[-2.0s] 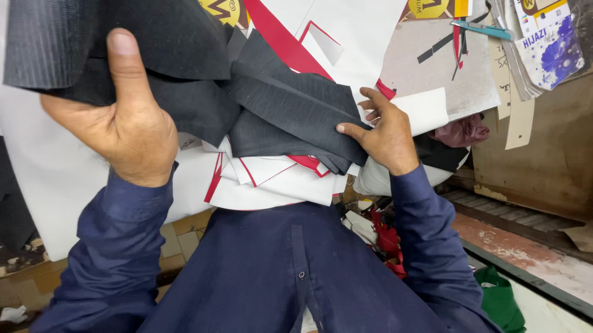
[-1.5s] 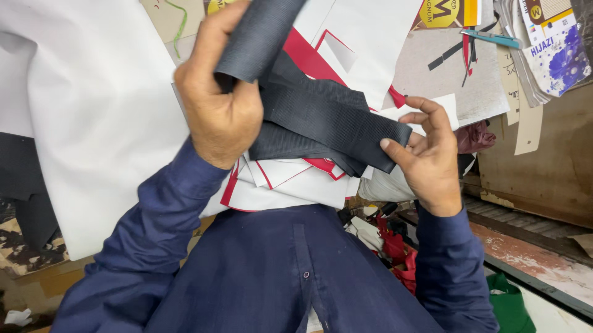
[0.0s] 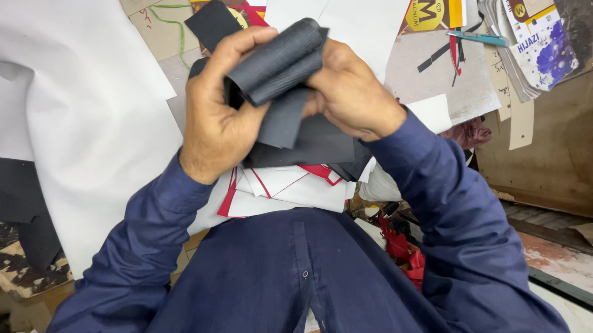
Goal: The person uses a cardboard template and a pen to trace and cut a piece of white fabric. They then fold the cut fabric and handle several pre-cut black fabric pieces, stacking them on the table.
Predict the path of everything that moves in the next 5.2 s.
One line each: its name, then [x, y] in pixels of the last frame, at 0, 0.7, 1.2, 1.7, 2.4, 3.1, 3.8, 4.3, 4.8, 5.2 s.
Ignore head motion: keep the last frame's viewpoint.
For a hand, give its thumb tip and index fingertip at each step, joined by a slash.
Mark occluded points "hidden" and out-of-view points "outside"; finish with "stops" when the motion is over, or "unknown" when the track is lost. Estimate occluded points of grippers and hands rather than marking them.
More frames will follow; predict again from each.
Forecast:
stack of black fabric strips: [283, 93] [202, 80] [204, 74] [250, 86] [221, 78] [235, 71] [226, 67] [224, 63] [260, 78] [269, 81]
left hand: [276, 93]/[255, 34] [117, 2]/outside outside [230, 52]/[236, 26] [137, 5]/outside outside outside unknown
right hand: [297, 66]/[280, 61] [316, 158]/[310, 136] [360, 123]/[343, 124] [279, 59]/[259, 51] [356, 93]/[345, 93] [401, 137]/[394, 136] [344, 151]/[339, 142] [336, 126]/[327, 118] [363, 151]/[348, 135] [379, 131]/[369, 122]

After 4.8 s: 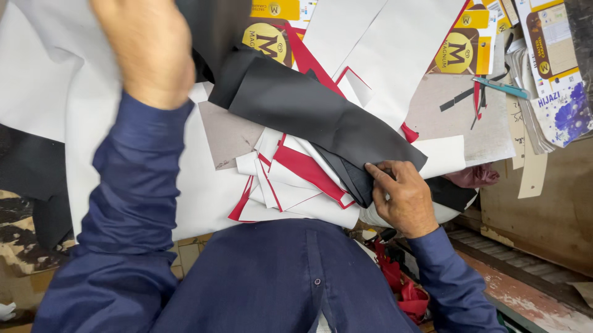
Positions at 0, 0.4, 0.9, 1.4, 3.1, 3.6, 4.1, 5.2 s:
stack of black fabric strips: [296, 102] [302, 103] [313, 80] [217, 43] [303, 94] [330, 127] [318, 119] [325, 107]
left hand: outside [346, 121]/[355, 99] [306, 74]/[284, 65] [130, 3]/outside unknown
right hand: [380, 183]/[368, 165] [398, 166]/[390, 157] [409, 68]/[399, 56] [381, 110]/[390, 90] [367, 194]/[371, 136] [410, 128]/[404, 126] [369, 214]/[368, 174] outside

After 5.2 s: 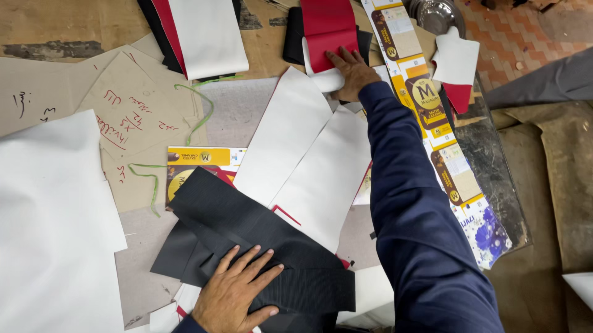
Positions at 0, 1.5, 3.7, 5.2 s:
stack of black fabric strips: [255, 245] [182, 235] stops
small folded white and red fabric pieces: [329, 42] [256, 222] [243, 219] [198, 265]
folded black fabric pieces: [296, 39] [324, 43] hidden [262, 283]
left hand: [277, 310]/[278, 266] [252, 236]/[248, 225] [254, 233]/[252, 216] [259, 307]/[258, 277]
right hand: [328, 99]/[325, 48] [339, 63]/[343, 54] unknown

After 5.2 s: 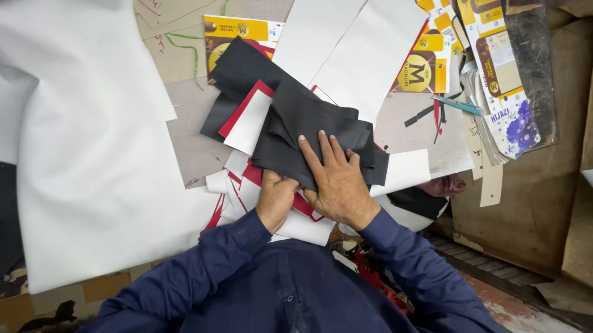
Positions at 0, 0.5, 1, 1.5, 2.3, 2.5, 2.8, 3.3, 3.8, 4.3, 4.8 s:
stack of black fabric strips: [243, 79] [243, 79] [243, 79] [243, 79] [243, 79] [243, 79] [243, 79] [243, 79] [260, 52] [268, 37] [272, 21]
large stack of white and red fabric pieces: [347, 69] [285, 198] [281, 203] [283, 202] [278, 207] [290, 197] [284, 179] [289, 162] [303, 156] [309, 147] [311, 146]
small folded white and red fabric pieces: [252, 120] [245, 128] [245, 128] [245, 128] [245, 128] [245, 128] [245, 128] [245, 128] [267, 89] [279, 67] [286, 53]
folded black fabric pieces: [315, 134] [318, 142] [317, 145] [317, 145] [317, 145] [317, 145] [317, 145] [333, 122] [336, 102] [347, 74] [346, 51]
left hand: [302, 175]/[298, 153] [253, 242]/[266, 212] [224, 247]/[258, 224] [240, 221]/[250, 217] [229, 245]/[240, 240] [242, 221]/[251, 215] [269, 168]/[276, 163] [292, 121]/[286, 122] [291, 174]/[303, 135] [300, 151]/[325, 97] [293, 134]/[319, 98]
right hand: [303, 190]/[303, 135] [295, 226]/[309, 174] [314, 237]/[304, 228] [324, 238]/[339, 229] [321, 240]/[331, 224] [292, 255]/[333, 233] [315, 197]/[324, 192] [295, 202]/[311, 148] [312, 178]/[323, 134] [324, 164]/[342, 117] [327, 144]/[359, 87]

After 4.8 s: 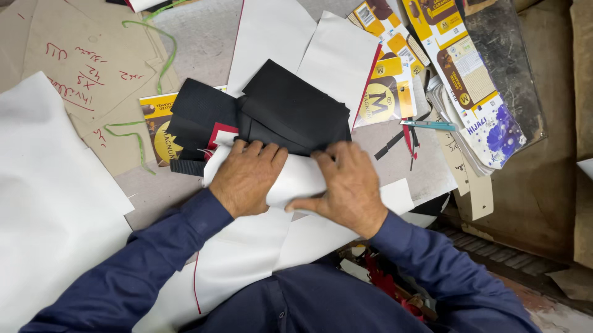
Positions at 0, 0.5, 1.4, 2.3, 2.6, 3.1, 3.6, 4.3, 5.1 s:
stack of black fabric strips: [199, 111] [174, 117] [181, 79] hidden hidden hidden hidden hidden hidden
large stack of white and red fabric pieces: [292, 180] [282, 179] [295, 139] [313, 53] [325, 46] [316, 104] [294, 171] [336, 176] [331, 162]
folded black fabric pieces: [292, 111] [292, 109] [297, 84] hidden hidden hidden hidden hidden hidden
left hand: [259, 197]/[277, 156] [258, 198]/[278, 147] [280, 165]/[282, 114] [313, 96]/[296, 96] [313, 50]/[288, 50] [325, 85]/[273, 55] [293, 177]/[242, 119] [332, 183]/[264, 140] [330, 183]/[279, 153]
right hand: [292, 210]/[314, 146] [293, 217]/[292, 141] [297, 177]/[308, 104] [321, 83]/[319, 33] [330, 48]/[318, 21] [348, 88]/[328, 86] [342, 181]/[308, 155] [339, 190]/[341, 148] [445, 83]/[444, 88]

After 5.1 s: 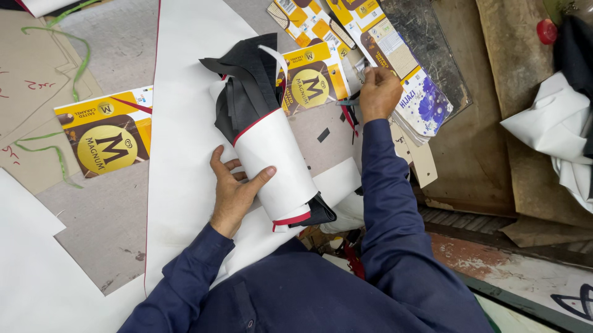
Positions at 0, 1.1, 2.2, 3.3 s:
thin black cord: [357, 88] [349, 75] [350, 90] [366, 75]
left hand: [271, 169]/[220, 148] [236, 200]/[191, 166] outside [276, 162]/[245, 144]
right hand: [366, 62]/[367, 67] [350, 74]/[349, 79] [344, 115]/[341, 123] [288, 156]/[285, 129]

